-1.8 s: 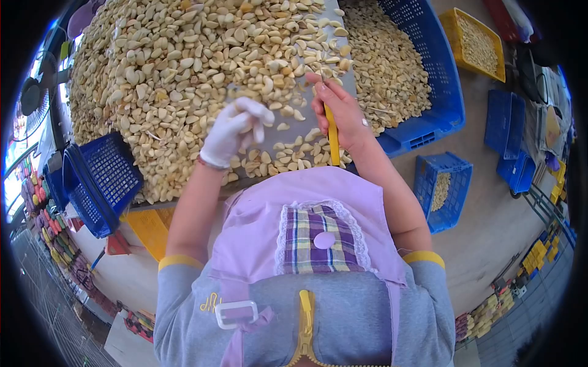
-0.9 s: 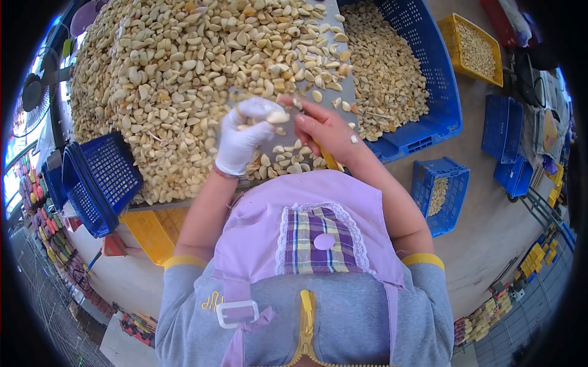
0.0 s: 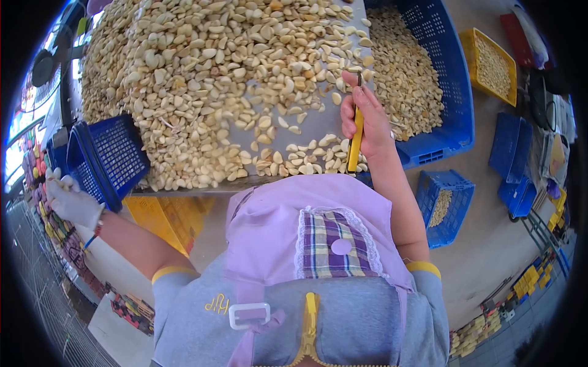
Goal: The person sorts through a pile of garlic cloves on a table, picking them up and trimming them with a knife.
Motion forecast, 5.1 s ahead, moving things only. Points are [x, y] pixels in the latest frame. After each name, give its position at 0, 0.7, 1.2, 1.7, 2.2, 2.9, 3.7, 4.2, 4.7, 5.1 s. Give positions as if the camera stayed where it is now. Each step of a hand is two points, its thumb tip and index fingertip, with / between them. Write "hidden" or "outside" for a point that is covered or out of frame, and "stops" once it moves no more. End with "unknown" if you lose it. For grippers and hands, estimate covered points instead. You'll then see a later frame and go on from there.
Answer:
yellow-handled knife: [358, 122] [353, 127] [340, 138] [307, 156] [339, 140] [306, 156] [306, 152] [315, 139] [333, 135] [323, 133]
pale garlic clove: hidden hidden [260, 149] [282, 145] hidden hidden hidden hidden hidden hidden
garlic clove with brown spot: hidden hidden hidden hidden hidden [281, 142] [270, 137] [274, 161] hidden hidden
left hand: [51, 176]/[52, 165] [289, 154]/[289, 145] [262, 161]/[259, 153] [272, 151]/[274, 146] [280, 157]/[277, 147] [268, 140]/[281, 139] [264, 136]/[279, 134] [257, 155]/[274, 155] [269, 128]/[266, 120] [257, 151]/[257, 151]
right hand: [357, 90]/[344, 77] [349, 97]/[336, 86] [324, 109]/[316, 96] [289, 169]/[273, 136] [322, 110]/[314, 93] [288, 169]/[273, 123] [287, 164]/[278, 111] [300, 135]/[295, 102] [317, 112]/[312, 92] [301, 124]/[296, 101]

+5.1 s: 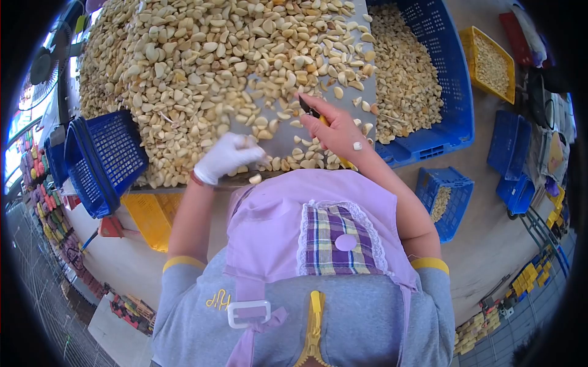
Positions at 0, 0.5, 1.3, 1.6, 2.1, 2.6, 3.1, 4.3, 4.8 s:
yellow-handled knife: [326, 126] [336, 123] [333, 124] [334, 125] [333, 126] [309, 137] [330, 129] hidden [333, 128]
pale garlic clove: hidden hidden hidden hidden hidden [265, 120] [103, 146] hidden hidden
left hand: [259, 145]/[258, 145] [233, 121]/[242, 125] [200, 96]/[209, 94] [233, 112]/[226, 110] [243, 132]/[240, 122] [255, 125]/[261, 120] [98, 165]/[100, 149] [236, 122]/[230, 123] [246, 122]/[242, 113]
right hand: [304, 117]/[299, 95] [314, 111]/[310, 94] [312, 109]/[306, 94] [314, 106]/[308, 92] [310, 110]/[306, 96] [286, 142]/[278, 106] [310, 107]/[303, 88] unknown

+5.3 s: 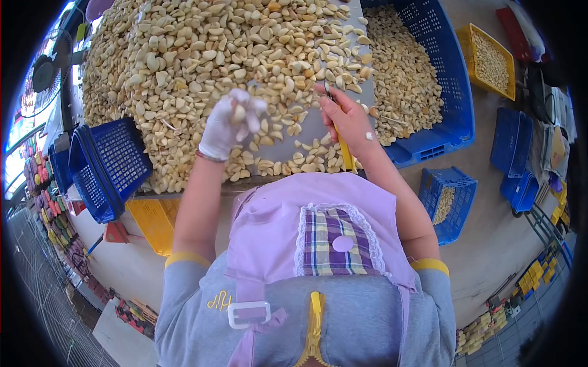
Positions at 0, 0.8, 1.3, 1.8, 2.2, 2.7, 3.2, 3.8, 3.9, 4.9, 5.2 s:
yellow-handled knife: [339, 128] [345, 126] [340, 129] [351, 120] [355, 115] [361, 115] [359, 121] [354, 118] [355, 118] [372, 116] [363, 115]
pale garlic clove: hidden hidden [317, 89] [289, 19] hidden hidden hidden hidden hidden hidden hidden
left hand: [235, 96]/[246, 103] [301, 65]/[298, 55] [313, 92]/[310, 83] [276, 22]/[288, 15] [255, 36]/[260, 24] [250, 114]/[262, 97] [270, 50]/[275, 49] [308, 82]/[308, 74] [309, 84]/[310, 75] [215, 56]/[226, 48] [79, 134]/[77, 128]
right hand: [323, 101]/[316, 91] [334, 95]/[327, 86] [323, 103]/[317, 82] [346, 89]/[337, 73] [352, 85]/[342, 73] [360, 83]/[348, 73] [356, 89]/[344, 80] [352, 86]/[340, 78] [352, 86]/[339, 79] [378, 83]/[363, 76] [364, 80]/[350, 74]

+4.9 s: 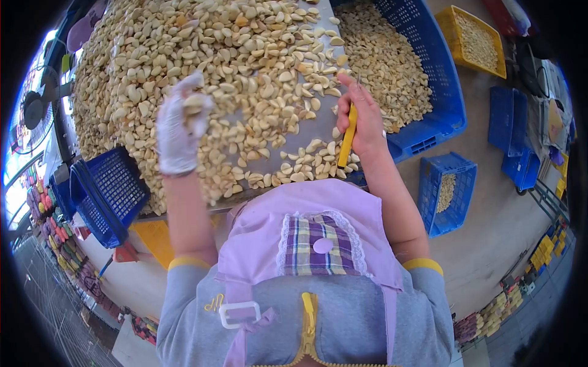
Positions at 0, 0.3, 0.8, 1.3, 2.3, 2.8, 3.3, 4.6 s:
yellow-handled knife: [352, 120] [342, 120] [334, 124] [315, 128] [313, 148] [325, 141] [332, 146] [359, 133]
left hand: [186, 86]/[195, 76] [76, 172]/[73, 166] [182, 103]/[172, 86] [248, 97]/[253, 83] [266, 129]/[274, 119] [243, 82]/[238, 74] [198, 78]/[209, 67] [290, 98]/[298, 98]
right hand: [353, 85]/[339, 79] [338, 84]/[325, 80] [327, 89]/[314, 84] [295, 118]/[290, 97] [287, 127]/[279, 102] [310, 112]/[301, 92] [316, 114]/[306, 98] [339, 120]/[333, 93]

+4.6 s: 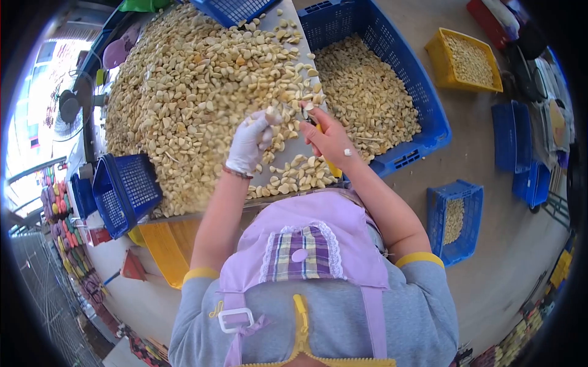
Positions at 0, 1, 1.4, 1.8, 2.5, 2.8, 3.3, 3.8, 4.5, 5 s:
yellow-handled knife: [322, 139] [324, 146] [317, 144] [279, 154] [308, 145] [307, 152] [283, 151] [298, 157] [307, 127] [295, 137]
left hand: [266, 114]/[275, 115] [259, 130]/[263, 122] [275, 152]/[278, 147] [251, 145]/[252, 138] [245, 139]/[248, 139] [280, 156]/[278, 150] [133, 158]/[138, 166] [178, 163]/[173, 152] [246, 161]/[241, 159] [221, 149]/[224, 142]
right hand: [301, 127]/[301, 109] [323, 114]/[319, 104] [307, 115]/[305, 106] [257, 154]/[261, 128] [298, 119]/[293, 106] [295, 124]/[292, 112] [264, 152]/[266, 128] [279, 165]/[273, 155] [287, 126]/[295, 112] [274, 135]/[284, 126]

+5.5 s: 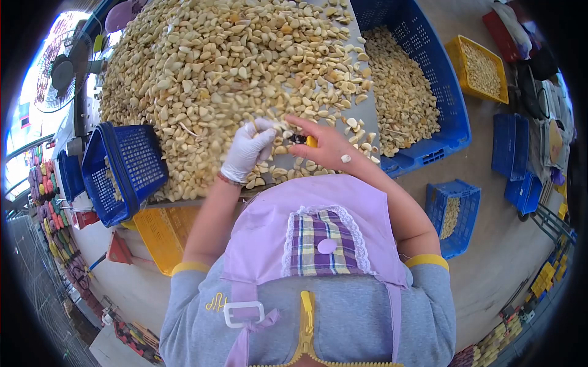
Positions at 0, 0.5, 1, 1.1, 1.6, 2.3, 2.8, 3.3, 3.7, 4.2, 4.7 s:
yellow-handled knife: [313, 142] [313, 146] [336, 138] [337, 139] [334, 142] [335, 159] [350, 165] [350, 149] [351, 139] stops
left hand: [272, 131]/[277, 131] [278, 134]/[282, 137] [270, 89]/[265, 81] [275, 92]/[268, 91] [243, 77]/[241, 76] [255, 123]/[269, 111] [315, 147]/[322, 148] [207, 156]/[209, 165] [82, 167]/[67, 166] [277, 117]/[269, 113] [268, 131]/[263, 129]
right hand: [292, 152]/[288, 117] [291, 156]/[284, 123] [316, 118]/[315, 104] [317, 118]/[316, 104] [316, 118]/[313, 107] [309, 128]/[302, 110] [330, 175]/[324, 131] [332, 135]/[323, 108] [337, 113]/[332, 96] [339, 117]/[335, 107] [336, 114]/[333, 107]

